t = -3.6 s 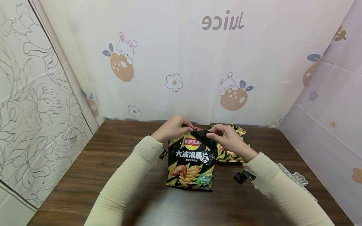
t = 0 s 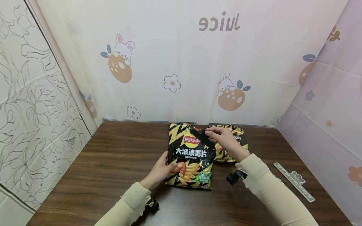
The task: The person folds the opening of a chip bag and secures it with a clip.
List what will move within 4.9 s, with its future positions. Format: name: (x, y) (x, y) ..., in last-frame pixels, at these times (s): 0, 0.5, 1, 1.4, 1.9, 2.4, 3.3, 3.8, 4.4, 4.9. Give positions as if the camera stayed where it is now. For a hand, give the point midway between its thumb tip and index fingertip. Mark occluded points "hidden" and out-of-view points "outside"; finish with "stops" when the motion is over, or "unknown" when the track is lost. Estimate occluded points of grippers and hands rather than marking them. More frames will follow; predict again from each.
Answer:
yellow and black chip bag: (191, 156) (190, 156) (190, 156) (189, 156) (188, 155) (185, 155) (176, 153) (167, 152) (158, 150) (153, 148)
black bag clip: (201, 137) (202, 137) (201, 137) (201, 136) (200, 135) (197, 134) (188, 133) (178, 132) (170, 130) (165, 129)
left hand: (181, 157) (179, 158) (181, 157) (181, 157) (180, 157) (177, 156) (166, 153) (157, 152) (148, 151) (142, 149)
right hand: (211, 132) (213, 131) (215, 133) (214, 141) (209, 153) (206, 153) (194, 151) (185, 151) (180, 148) (175, 146)

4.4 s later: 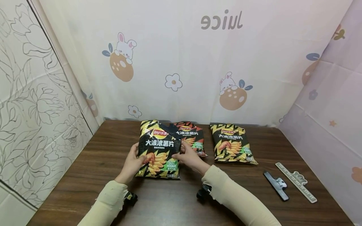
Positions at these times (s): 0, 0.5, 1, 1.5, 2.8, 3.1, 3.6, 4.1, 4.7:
yellow and black chip bag: (159, 149) (154, 147) (150, 145) (146, 143) (146, 139) stops
black bag clip: (171, 129) (166, 128) (161, 126) (156, 124) (157, 125) (157, 125) (157, 126) stops
left hand: (149, 150) (143, 148) (138, 146) (134, 144) (136, 137) stops
right hand: (181, 148) (176, 146) (169, 142) (168, 139) (166, 138) stops

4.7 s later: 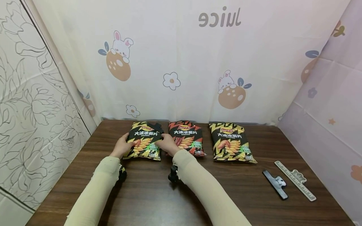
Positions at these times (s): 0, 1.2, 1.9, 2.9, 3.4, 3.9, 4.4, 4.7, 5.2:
left hand: (136, 138) (154, 130) (175, 134) (177, 136) stops
right hand: (163, 139) (187, 127) (207, 130) (206, 137) (206, 137) (206, 137) (207, 137) stops

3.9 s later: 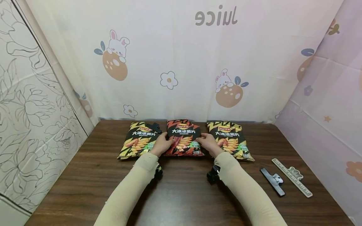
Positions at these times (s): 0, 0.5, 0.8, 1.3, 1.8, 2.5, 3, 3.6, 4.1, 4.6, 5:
red and black chip bag: (184, 137) (184, 137) (185, 138) (186, 140) (186, 140) (186, 142) (186, 145) (186, 148) (187, 151) (187, 154) (187, 155)
right hand: (204, 136) (205, 136) (206, 136) (208, 136) (208, 136) (209, 138) (209, 141) (211, 145) (211, 148) (211, 151) (211, 152)

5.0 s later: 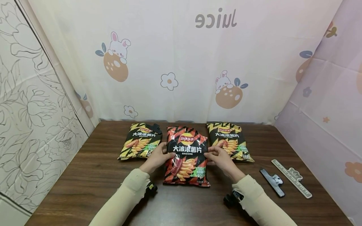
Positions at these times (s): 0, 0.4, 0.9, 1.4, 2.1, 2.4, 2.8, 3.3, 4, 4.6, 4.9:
left hand: (178, 149) (179, 149) (178, 150) (178, 151) (177, 153) (176, 152) (172, 144) (174, 132) (192, 124) (195, 130) (195, 130)
right hand: (211, 153) (212, 150) (213, 142) (211, 141) stops

